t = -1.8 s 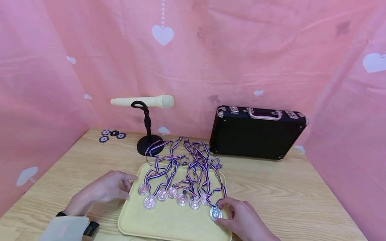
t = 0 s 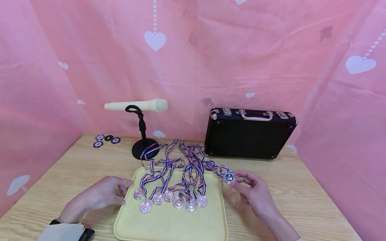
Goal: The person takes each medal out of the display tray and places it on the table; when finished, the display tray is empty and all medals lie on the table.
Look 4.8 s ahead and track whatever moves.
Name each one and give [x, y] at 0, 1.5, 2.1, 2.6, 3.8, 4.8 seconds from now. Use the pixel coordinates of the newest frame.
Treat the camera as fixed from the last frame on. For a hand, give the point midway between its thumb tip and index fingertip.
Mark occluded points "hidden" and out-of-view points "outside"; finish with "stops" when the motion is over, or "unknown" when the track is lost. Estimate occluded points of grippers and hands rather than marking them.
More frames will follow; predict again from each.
medal with striped ribbon: [229, 177] [234, 191] [233, 190] hidden [233, 191] [233, 191]
medal with striped ribbon: [201, 201] [201, 201] [201, 201] [201, 201] [204, 199] [210, 191]
right hand: [237, 179] [240, 191] [240, 190] [223, 194] [210, 203] [218, 191]

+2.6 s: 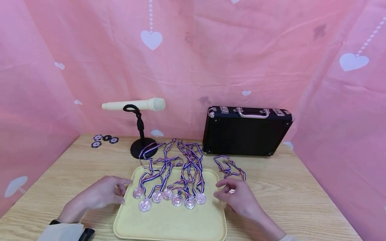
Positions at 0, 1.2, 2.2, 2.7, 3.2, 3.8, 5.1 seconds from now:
medal with striped ribbon: [201, 198] [202, 197] [208, 188] [232, 162] [258, 141] [272, 153] [244, 189]
right hand: [222, 191] [209, 200] [216, 188] [241, 163] [267, 142] [280, 153] [249, 189]

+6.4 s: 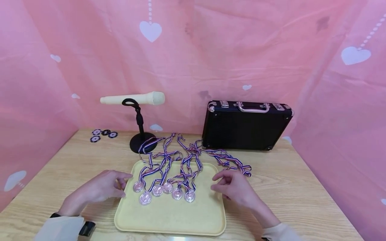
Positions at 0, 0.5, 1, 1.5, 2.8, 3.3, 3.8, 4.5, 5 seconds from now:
medal with striped ribbon: [190, 196] [190, 196] [193, 195] [195, 196] [215, 168] [237, 139] [281, 116] [258, 171] [252, 183]
right hand: [218, 184] [198, 196] [199, 196] [201, 197] [223, 167] [245, 140] [289, 116] [265, 170] [260, 183]

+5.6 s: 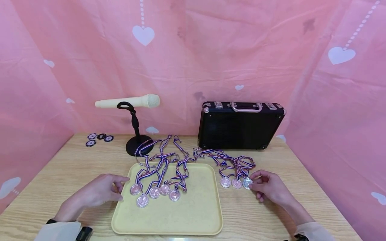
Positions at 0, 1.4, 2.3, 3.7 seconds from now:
medal with striped ribbon: [174, 195] [174, 195] [176, 194] [207, 157]
right hand: [255, 184] [185, 198] [183, 196] [215, 158]

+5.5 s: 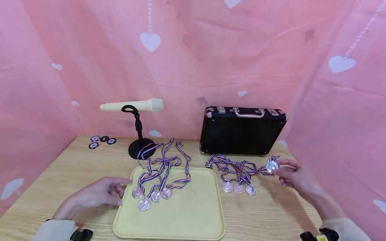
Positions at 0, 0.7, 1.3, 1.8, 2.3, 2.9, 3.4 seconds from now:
medal with striped ribbon: [272, 167] [263, 187] stops
right hand: [280, 167] [270, 189] [268, 190] [272, 188] [255, 173] [192, 183] [175, 193]

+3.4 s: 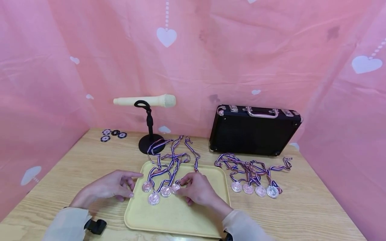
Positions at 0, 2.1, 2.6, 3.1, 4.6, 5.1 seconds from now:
medal with striped ribbon: [176, 189] hidden hidden [287, 182] [285, 194] [285, 194]

